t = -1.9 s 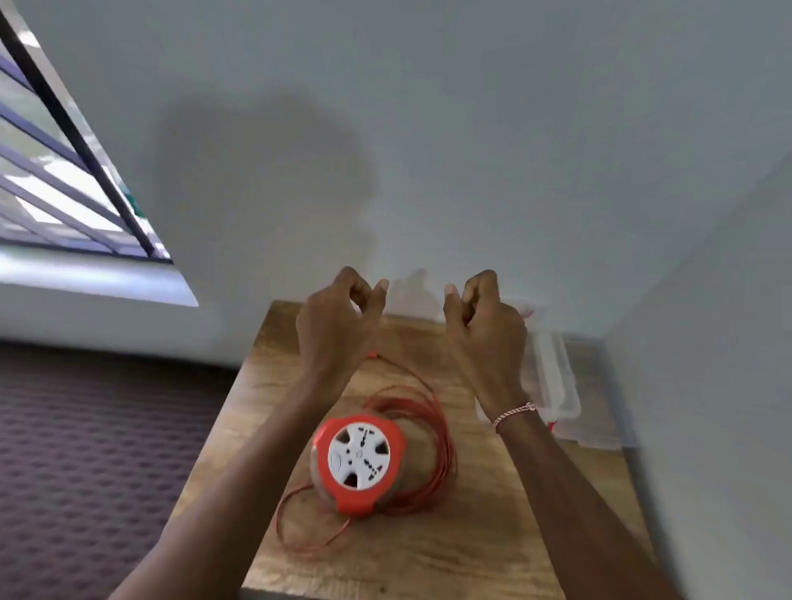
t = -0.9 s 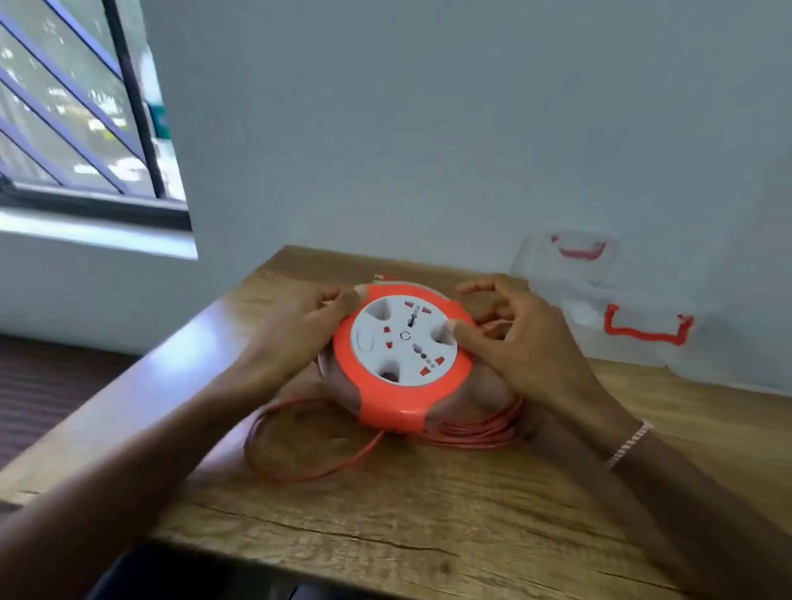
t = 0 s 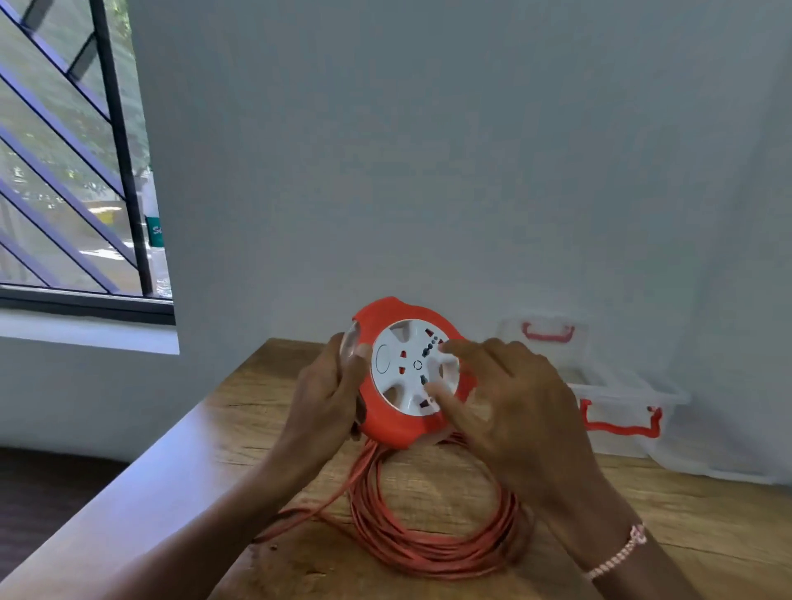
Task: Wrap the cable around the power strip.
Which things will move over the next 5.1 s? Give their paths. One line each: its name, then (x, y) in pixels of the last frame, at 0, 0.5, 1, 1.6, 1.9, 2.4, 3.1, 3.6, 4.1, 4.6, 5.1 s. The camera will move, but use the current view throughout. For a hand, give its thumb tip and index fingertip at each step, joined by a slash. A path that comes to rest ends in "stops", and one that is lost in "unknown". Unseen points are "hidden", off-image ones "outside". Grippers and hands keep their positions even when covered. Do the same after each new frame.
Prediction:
orange and white extension cord reel: (412, 370) (438, 403) (419, 390) (419, 392) (413, 389) (425, 401) (428, 403) (426, 396) (427, 406) stops
left hand: (365, 343)/(373, 340) (393, 357)/(390, 333) (373, 343)/(381, 317) (372, 341)/(383, 315) (373, 342)/(381, 316) (380, 344)/(382, 322) (375, 344)/(391, 340) (373, 344)/(383, 332) (380, 346)/(396, 340) (384, 345)/(393, 330) (380, 344)/(391, 333)
right hand: (430, 388)/(444, 344) (403, 373)/(445, 355) (429, 413)/(416, 346) (416, 392)/(436, 344) (444, 414)/(413, 351) (405, 369)/(446, 349) (424, 413)/(419, 358) (432, 405)/(428, 350) (449, 425)/(416, 372) (424, 385)/(446, 343) (434, 412)/(414, 356)

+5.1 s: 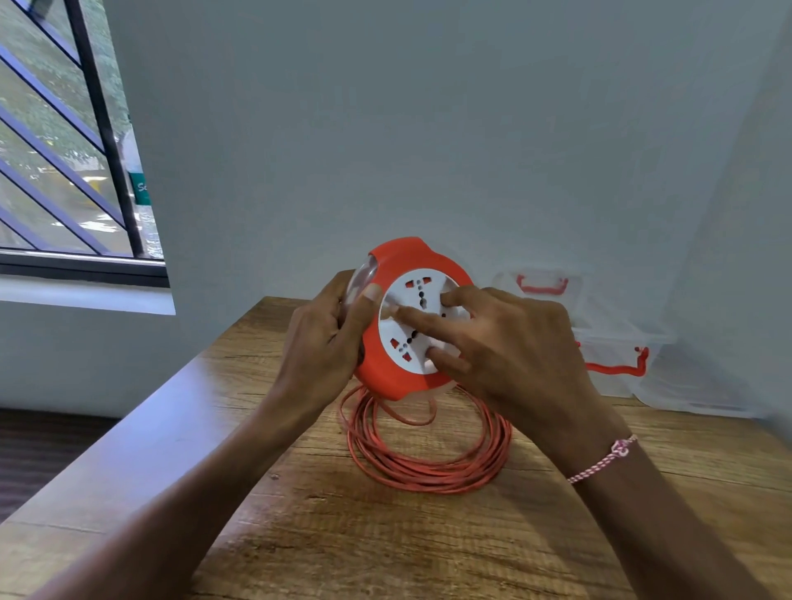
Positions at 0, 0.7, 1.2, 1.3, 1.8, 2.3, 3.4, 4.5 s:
orange and white extension cord reel: (416, 319) (403, 312) (418, 315) (419, 315) (408, 310) (422, 319) (410, 306) (406, 299)
left hand: (371, 282)/(383, 275) (362, 279)/(369, 268) (376, 279)/(375, 269) (377, 282)/(375, 265) (364, 278)/(369, 262) (380, 291)/(375, 264) (361, 279)/(365, 260) (361, 276)/(355, 248)
right hand: (427, 351)/(406, 295) (429, 345)/(406, 284) (392, 315)/(435, 288) (405, 296)/(444, 293) (425, 342)/(400, 285) (407, 303)/(451, 301) (429, 339)/(412, 292) (418, 330)/(398, 277)

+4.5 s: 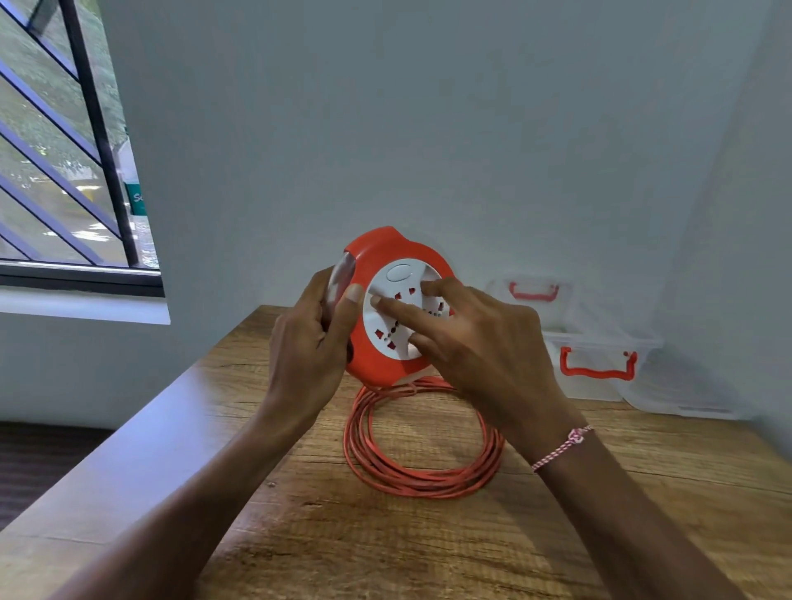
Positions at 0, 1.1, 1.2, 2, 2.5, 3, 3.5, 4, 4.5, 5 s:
left hand: (356, 285)/(350, 258) (360, 288)/(356, 256) (364, 289)/(359, 258) (365, 289)/(368, 260) (357, 286)/(356, 264) stops
right hand: (412, 337)/(392, 286) (390, 333)/(410, 277) (389, 313)/(426, 282) (395, 333)/(415, 283) (428, 341)/(402, 296) (390, 323)/(416, 271) (431, 339)/(394, 285) (387, 338)/(403, 278) (401, 298)/(433, 290) (400, 345)/(398, 283)

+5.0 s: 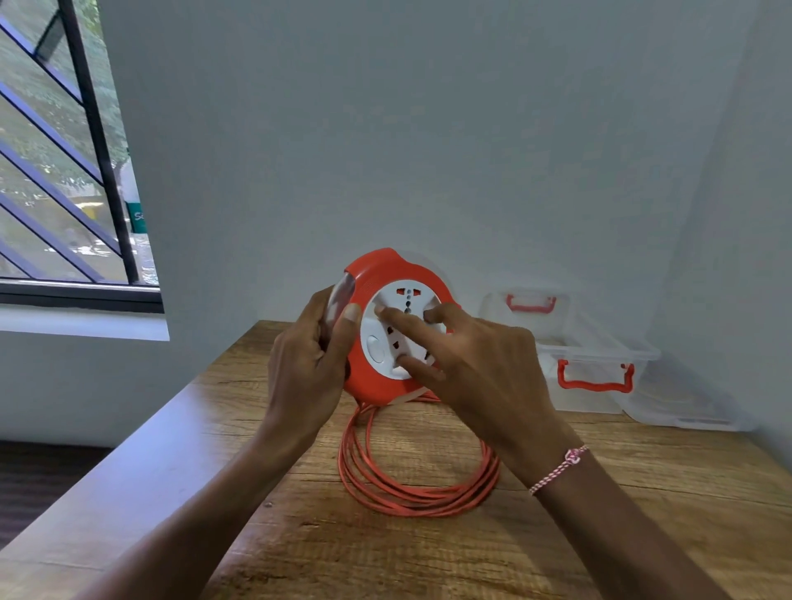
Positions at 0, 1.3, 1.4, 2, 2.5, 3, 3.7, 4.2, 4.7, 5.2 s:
left hand: (354, 307)/(355, 278) (361, 309)/(354, 275) (356, 307)/(351, 274) (357, 308)/(359, 277) (345, 299)/(340, 269) (359, 307)/(351, 274) (352, 303)/(344, 272) (359, 308)/(353, 282) stops
right hand: (396, 361)/(394, 299) (402, 307)/(434, 315) (406, 322)/(428, 303) (379, 338)/(411, 299) (405, 345)/(397, 301) (383, 324)/(421, 298) (399, 354)/(390, 297) (398, 329)/(434, 310) (388, 359)/(414, 303) (407, 350)/(425, 312)

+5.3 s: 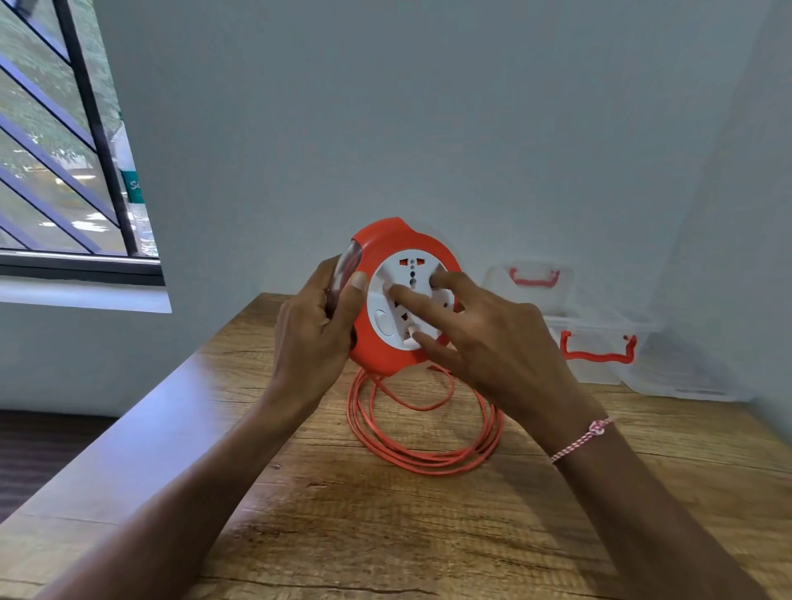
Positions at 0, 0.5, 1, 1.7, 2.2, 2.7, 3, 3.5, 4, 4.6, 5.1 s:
orange and white extension cord reel: (405, 297) (416, 306) (403, 302) (419, 302) (405, 297) (416, 304) (405, 298) (418, 304) (401, 293) (419, 304) (405, 295)
left hand: (356, 272)/(358, 255) (374, 281)/(368, 250) (358, 274)/(356, 253) (376, 282)/(366, 250) (362, 276)/(357, 248) (376, 282)/(367, 250) (365, 275)/(363, 249) (376, 283)/(368, 245) (361, 273)/(364, 248) (380, 285)/(367, 253) (364, 276)/(363, 244)
right hand: (418, 332)/(408, 278) (400, 298)/(441, 287) (424, 343)/(400, 289) (412, 273)/(444, 295) (407, 335)/(404, 273) (416, 273)/(443, 299) (414, 331)/(420, 276) (403, 293)/(437, 281) (409, 330)/(410, 274) (424, 270)/(446, 299) (401, 329)/(406, 267)

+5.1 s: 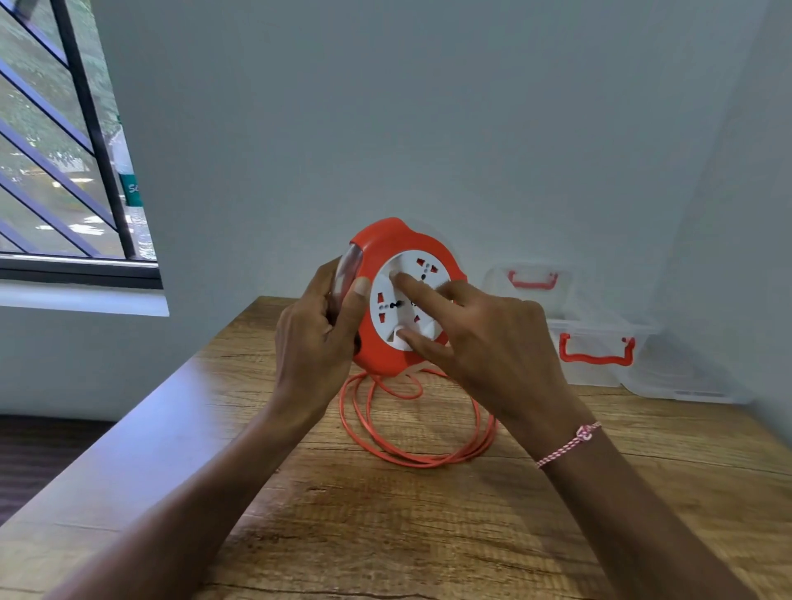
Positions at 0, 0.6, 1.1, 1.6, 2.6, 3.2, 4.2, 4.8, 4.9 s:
orange and white extension cord reel: (405, 298) (410, 302) (410, 302) (400, 293) (407, 304) (410, 305) (419, 305) (403, 300) (408, 305)
right hand: (400, 333)/(406, 270) (411, 294)/(441, 286) (390, 318)/(424, 272) (403, 313)/(425, 279) (402, 311)/(431, 280) (390, 326)/(421, 277) (407, 280)/(439, 290) (402, 338)/(403, 272) (400, 334)/(405, 271)

